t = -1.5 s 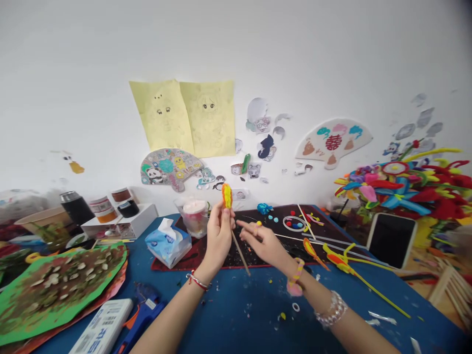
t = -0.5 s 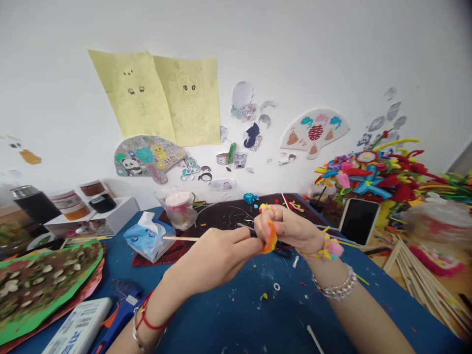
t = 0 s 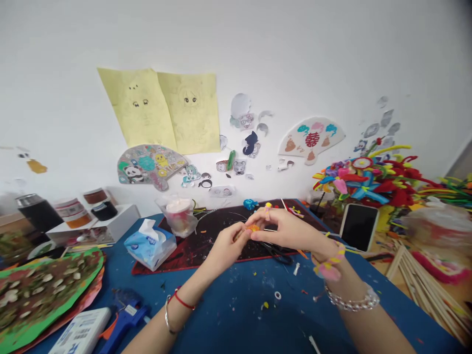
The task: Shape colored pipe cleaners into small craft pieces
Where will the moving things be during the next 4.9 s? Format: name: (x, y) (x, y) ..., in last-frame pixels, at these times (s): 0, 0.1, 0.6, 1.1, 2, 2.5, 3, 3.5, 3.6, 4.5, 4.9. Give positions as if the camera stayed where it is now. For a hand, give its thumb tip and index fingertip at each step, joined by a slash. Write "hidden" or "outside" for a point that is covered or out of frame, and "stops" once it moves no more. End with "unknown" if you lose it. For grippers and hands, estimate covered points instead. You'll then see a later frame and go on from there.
yellow and orange pipe cleaner piece: (254, 227) (252, 225) (236, 231) (244, 222) (255, 247) (251, 244) (248, 243) (237, 239) (239, 238) (246, 238) (257, 221)
thin wooden stick: (203, 266) (206, 270) (222, 290) (226, 272) (226, 255) (226, 245) hidden hidden hidden hidden (228, 250)
left hand: (252, 231)/(251, 241) (248, 227)/(247, 234) (241, 221)/(243, 235) (241, 227)/(248, 235) (255, 249)/(255, 264) (253, 238)/(253, 259) (250, 237)/(250, 255) (242, 229)/(242, 247) (243, 232)/(242, 249) (252, 252)/(247, 268) (256, 252)/(254, 261)
right hand: (255, 233)/(248, 227) (253, 226)/(248, 225) (251, 224)/(237, 218) (253, 218)/(242, 218) (258, 236)/(243, 227) (260, 230)/(252, 222) (255, 234)/(259, 248) (248, 230)/(250, 241) (246, 230)/(248, 248) (249, 224)/(255, 240) (266, 211)/(268, 228)

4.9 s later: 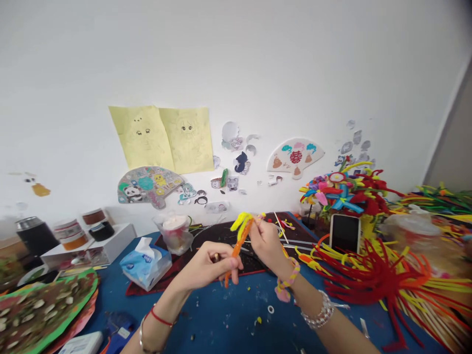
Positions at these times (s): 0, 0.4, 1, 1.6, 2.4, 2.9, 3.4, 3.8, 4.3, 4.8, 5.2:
yellow and orange pipe cleaner piece: (241, 232) (239, 230) (225, 243) (225, 256) (224, 252) (233, 236) (237, 232) (234, 229) (238, 233) (233, 235) (236, 237)
thin wooden stick: (215, 258) (203, 279) (216, 271) (217, 272) (194, 249) (194, 272) stops
left hand: (239, 259)/(239, 268) (237, 247)/(241, 254) (222, 246)/(229, 252) (223, 249)/(227, 254) (226, 255)/(225, 240) (230, 240)/(230, 247) (236, 235)/(231, 246) (226, 233)/(220, 243) (230, 235)/(227, 245) (230, 234)/(232, 237) (233, 238)/(235, 245)
right hand: (249, 223)/(252, 238) (248, 221)/(246, 231) (228, 273)/(227, 274) (229, 271)/(227, 273) (227, 256)/(230, 257) (236, 234)/(234, 236) (241, 233)/(241, 232) (251, 228)/(246, 219) (241, 237)/(237, 234) (242, 231)/(244, 232) (247, 231)/(251, 237)

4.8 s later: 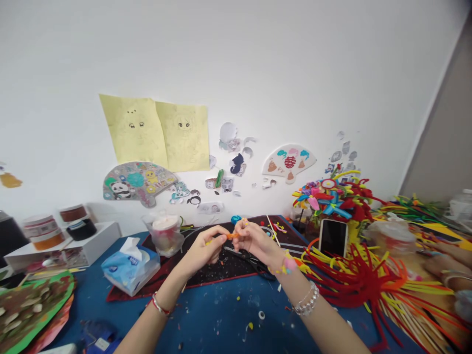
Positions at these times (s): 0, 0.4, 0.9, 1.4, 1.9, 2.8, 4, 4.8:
yellow and orange pipe cleaner piece: (230, 237) (233, 239) (229, 234) (237, 244) (200, 233) (191, 233) (202, 241) (228, 236)
left hand: (227, 236)/(229, 239) (230, 240)/(233, 247) (224, 234)/(220, 249) (234, 250)/(232, 257) (196, 215)/(195, 227) (176, 214)/(173, 226) (196, 221)/(207, 214) (218, 238)/(216, 237)
right hand: (239, 233)/(241, 234) (245, 233)/(248, 240) (241, 241)/(244, 241) (247, 225)/(247, 225) (224, 241)/(223, 242) (231, 228)/(230, 230) (208, 256)/(206, 256) (221, 242)/(229, 245)

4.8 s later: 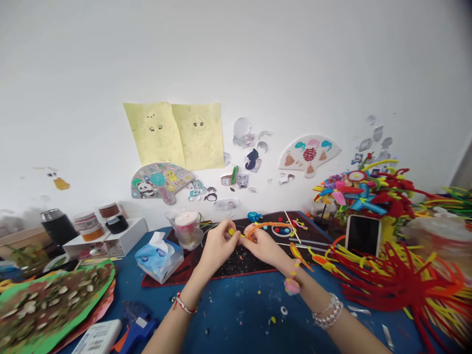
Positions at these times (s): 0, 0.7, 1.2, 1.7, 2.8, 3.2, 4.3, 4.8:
yellow and orange pipe cleaner piece: (247, 232) (250, 235) (257, 244) (261, 234) (256, 249) (266, 235) (259, 233) (256, 244)
left hand: (237, 234)/(236, 233) (253, 246)/(250, 244) (252, 241)/(262, 252) (266, 247)/(263, 253) (259, 249)/(257, 259) (263, 243)/(262, 259) (270, 255)/(271, 255) (254, 243)/(258, 250)
right hand: (241, 237)/(249, 241) (251, 230)/(258, 240) (257, 240)/(265, 246) (256, 230)/(268, 242) (252, 241)/(259, 246) (261, 227)/(272, 237) (258, 244)/(269, 250) (261, 238)/(265, 247)

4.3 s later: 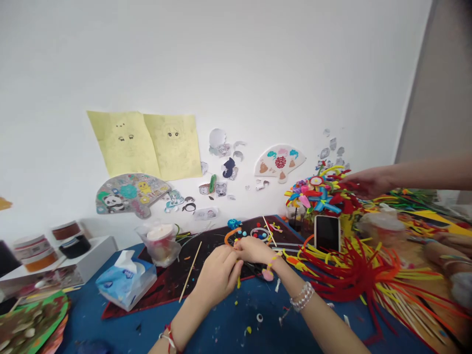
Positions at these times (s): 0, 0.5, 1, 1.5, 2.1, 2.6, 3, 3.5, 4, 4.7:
yellow and orange pipe cleaner piece: (232, 241) (228, 253) (225, 262) (224, 257) (222, 255) (225, 253) (227, 256) (223, 248) (225, 248) (227, 257)
left hand: (240, 263)/(241, 262) (226, 252)/(231, 258) (231, 250)/(231, 257) (233, 251)/(232, 250) (223, 244)/(229, 253) (231, 249)/(233, 255) (232, 252)/(236, 257) (225, 247)/(227, 261) (227, 249)/(225, 265) (231, 257)/(236, 271)
right hand: (232, 252)/(242, 257) (233, 245)/(238, 254) (225, 242)/(228, 249) (226, 238)/(232, 247) (229, 239)/(228, 244) (227, 240)/(228, 242) (226, 237)/(230, 248) (225, 236)/(225, 243) stops

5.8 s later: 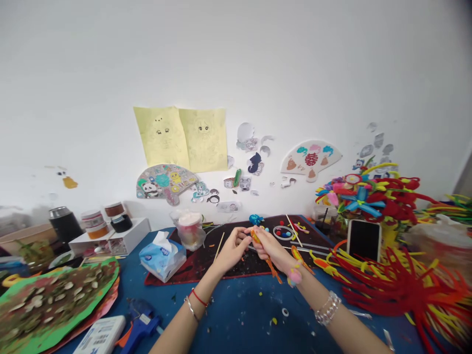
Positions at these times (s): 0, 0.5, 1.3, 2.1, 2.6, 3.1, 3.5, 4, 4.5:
yellow and orange pipe cleaner piece: (260, 245) (254, 247) (236, 259) (241, 232) (238, 238) (242, 247) (239, 247) stops
left hand: (250, 237)/(249, 232) (243, 232)/(239, 238) (236, 266)/(238, 268) (233, 225)/(235, 237) (237, 229)/(232, 240) (245, 246)/(243, 256) (243, 247)/(244, 257) (243, 247)/(249, 255) (242, 248)/(249, 258)
right hand: (255, 229)/(249, 234) (250, 234)/(250, 246) (240, 254)/(246, 264) (247, 236)/(245, 245) (238, 243)/(239, 256) (242, 252)/(245, 262) (241, 255)/(243, 266) (241, 256)/(243, 267) (241, 258)/(243, 271)

